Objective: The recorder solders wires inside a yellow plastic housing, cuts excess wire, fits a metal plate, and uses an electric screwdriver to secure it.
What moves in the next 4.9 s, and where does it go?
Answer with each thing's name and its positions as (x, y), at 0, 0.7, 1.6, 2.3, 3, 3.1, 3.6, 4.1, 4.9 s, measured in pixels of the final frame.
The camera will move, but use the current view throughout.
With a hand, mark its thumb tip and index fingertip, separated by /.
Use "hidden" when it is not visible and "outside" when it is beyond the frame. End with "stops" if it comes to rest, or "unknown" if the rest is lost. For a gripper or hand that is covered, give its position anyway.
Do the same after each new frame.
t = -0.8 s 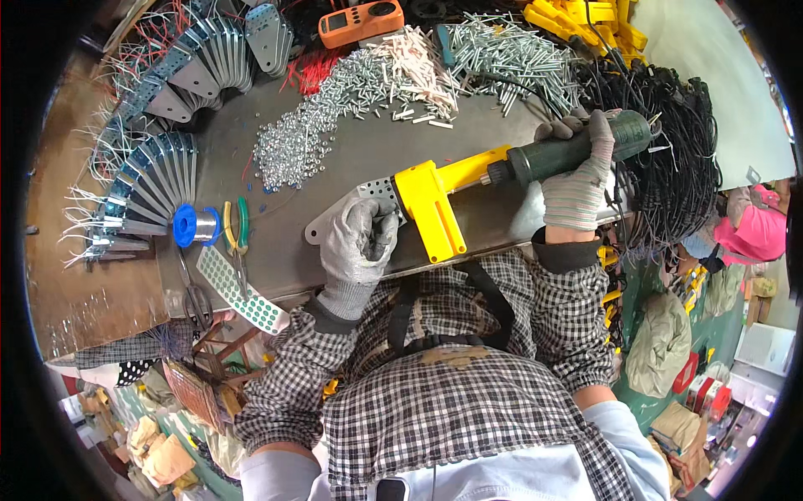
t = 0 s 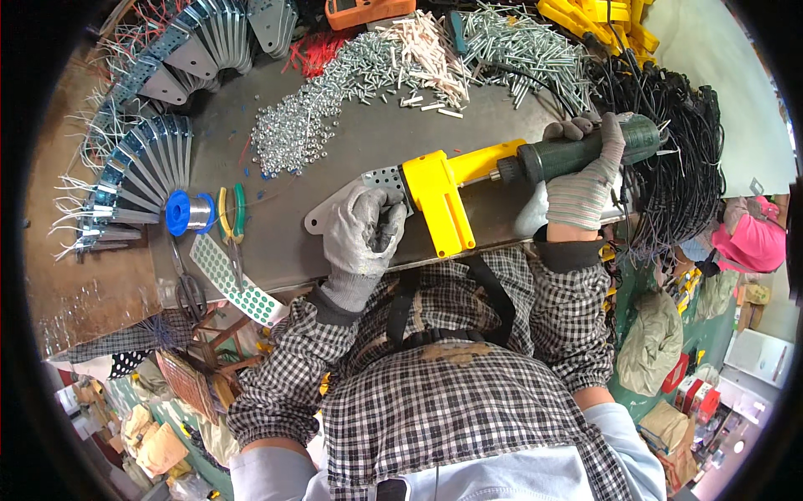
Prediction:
dark green electric screwdriver: (575, 152) (566, 154) (570, 158) (570, 163) (627, 62) (591, 36) hidden hidden hidden
yellow plastic housing with metal plate: (429, 188) (429, 188) (428, 188) (426, 189) (430, 190) (428, 192) (402, 197) (364, 162) (364, 162)
left hand: (400, 209)/(390, 202) (399, 208)/(392, 200) (399, 214)/(391, 211) (401, 224)/(395, 203) (385, 227)/(381, 172) (381, 237)/(372, 170) (363, 236)/(335, 199) (296, 266)/(279, 238) (285, 326)/(286, 315)
right hand: (611, 118)/(597, 122) (605, 122)/(586, 120) (604, 125)/(587, 126) (605, 129)/(587, 131) (604, 52)/(610, 54) (582, 55)/(603, 51) (510, 41)/(515, 24) outside (276, 288)/(259, 279)

